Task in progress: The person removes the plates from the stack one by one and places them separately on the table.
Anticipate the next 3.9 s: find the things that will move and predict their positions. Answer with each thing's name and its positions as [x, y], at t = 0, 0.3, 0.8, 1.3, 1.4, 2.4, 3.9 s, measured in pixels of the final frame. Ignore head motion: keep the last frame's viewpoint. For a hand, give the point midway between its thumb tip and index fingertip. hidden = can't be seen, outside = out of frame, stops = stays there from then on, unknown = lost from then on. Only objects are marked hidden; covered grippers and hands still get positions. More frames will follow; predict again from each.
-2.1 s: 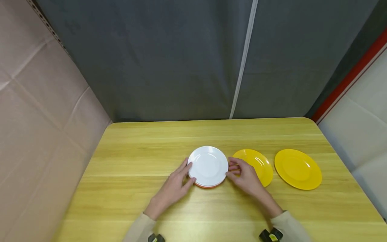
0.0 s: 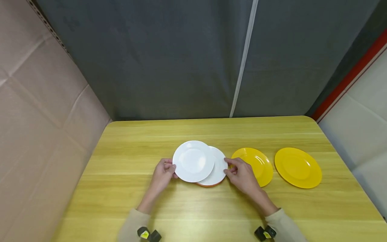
white plate: [193, 161] [187, 162] [176, 159] [168, 159] [166, 160] [165, 166] [167, 168]
left hand: [174, 165] [168, 165] [156, 164] [147, 165] [146, 165] [144, 167] [161, 160]

